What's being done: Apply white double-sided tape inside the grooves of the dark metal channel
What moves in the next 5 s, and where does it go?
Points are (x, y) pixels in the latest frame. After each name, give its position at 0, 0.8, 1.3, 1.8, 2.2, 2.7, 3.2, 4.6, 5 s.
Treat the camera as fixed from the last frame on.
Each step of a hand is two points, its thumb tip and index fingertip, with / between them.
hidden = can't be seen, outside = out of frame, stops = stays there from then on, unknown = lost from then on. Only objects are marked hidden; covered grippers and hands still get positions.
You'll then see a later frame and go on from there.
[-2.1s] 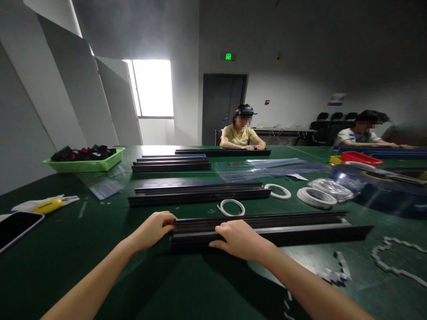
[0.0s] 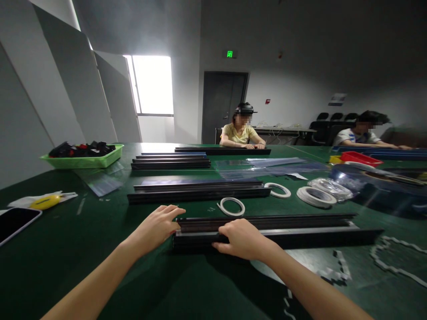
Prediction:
left hand: (179, 229)/(181, 231) (181, 227)/(181, 232) (177, 228)/(179, 232) (177, 228)/(180, 230) (179, 227)/(182, 229) (181, 225)/(186, 230) (181, 227)/(190, 232) (169, 235)/(200, 223) (171, 235)/(200, 223)

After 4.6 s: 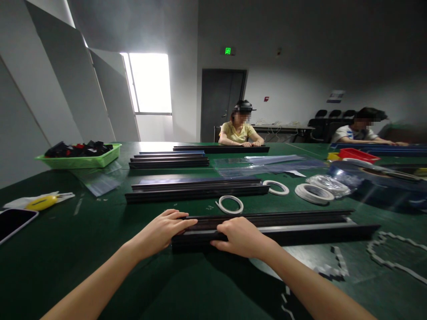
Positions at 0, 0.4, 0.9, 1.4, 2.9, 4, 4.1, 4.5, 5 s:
left hand: (167, 233)/(198, 221) (169, 234)/(198, 221) (168, 231)/(199, 226) (171, 233)/(195, 231) (172, 234)/(196, 231) (177, 225)/(189, 229) (177, 224)/(190, 224) (192, 248)/(193, 236) (192, 244)/(190, 238)
right hand: (213, 242)/(224, 238) (213, 243)/(223, 237) (213, 242)/(224, 238) (213, 242)/(224, 239) (214, 243)/(203, 219) (212, 240)/(205, 225) (212, 237)/(206, 226) (213, 233)/(206, 226) (203, 230)/(211, 231)

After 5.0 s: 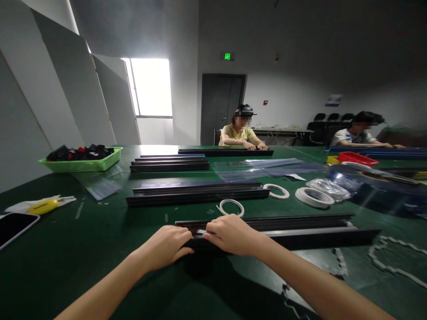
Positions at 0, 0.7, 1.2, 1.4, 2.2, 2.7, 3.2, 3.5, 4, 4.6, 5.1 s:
dark metal channel: (270, 236) (271, 236) (264, 236) (263, 237) (261, 236) (259, 237) (259, 237) (258, 237) (258, 237) (254, 238) (252, 239)
left hand: (193, 249)/(191, 243) (192, 249)/(188, 245) (187, 248)/(182, 244) (190, 249)/(184, 243) (189, 249)/(182, 245) (185, 247)/(178, 246) (189, 248)/(184, 244) (194, 249)/(190, 240) (194, 251)/(189, 247) stops
right hand: (205, 235)/(212, 235) (204, 226)/(207, 227) (214, 225)/(213, 226) (210, 226)/(210, 224) (214, 227)/(215, 226) (214, 225)/(211, 230) (212, 228)/(216, 232) (215, 226)/(213, 232) (213, 230)/(217, 235) (215, 231)/(215, 235) (215, 231)/(219, 237)

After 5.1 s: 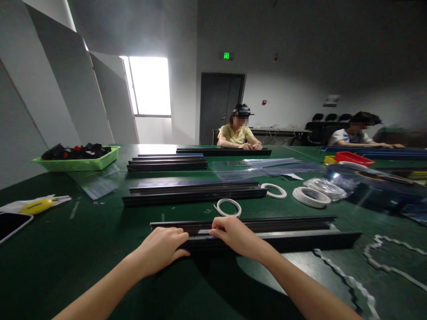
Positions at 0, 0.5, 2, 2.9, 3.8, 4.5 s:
dark metal channel: (248, 238) (245, 238) (243, 238) (236, 239) stops
left hand: (189, 251)/(184, 246) (184, 250)/(179, 248) (190, 252)/(184, 245) (181, 251)/(173, 247) (189, 251)/(184, 244) (189, 251)/(182, 246)

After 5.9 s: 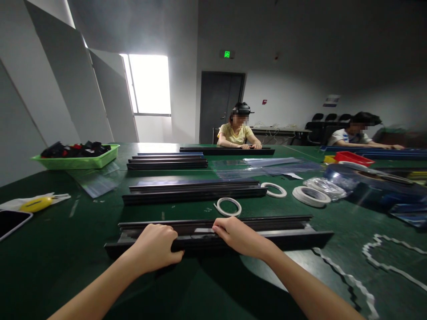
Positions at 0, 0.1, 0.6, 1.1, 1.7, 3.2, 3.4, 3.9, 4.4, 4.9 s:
dark metal channel: (220, 238) (219, 238) (219, 238) (219, 238) (219, 238) (218, 237) (218, 238) (218, 238) (218, 237) (205, 238)
left hand: (182, 249)/(173, 247) (183, 249)/(176, 246) (187, 249)/(183, 245) (187, 250)/(183, 245) (188, 249)/(184, 245) (187, 250)/(184, 245) (187, 250)/(184, 245) (187, 250)/(184, 245) (188, 248)/(182, 246) (181, 249)/(174, 245)

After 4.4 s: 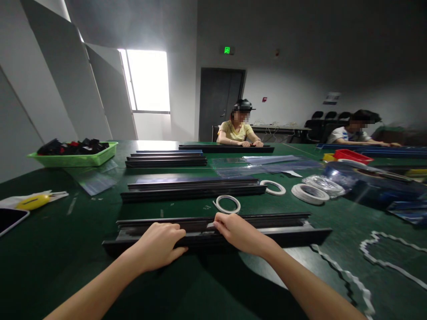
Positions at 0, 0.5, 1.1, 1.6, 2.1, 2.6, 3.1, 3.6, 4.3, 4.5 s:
dark metal channel: (218, 235) (204, 235) (205, 236) (205, 236) (204, 236) (204, 236) (205, 236) (205, 236) (192, 238) (192, 238)
left hand: (187, 245)/(182, 243) (180, 246)/(173, 243) (189, 247)/(183, 242) (188, 247)/(183, 243) (188, 246)/(183, 242) (188, 247)/(183, 243) (188, 247)/(183, 243) (188, 246)/(182, 243) (175, 247)/(168, 247) (185, 248)/(179, 243)

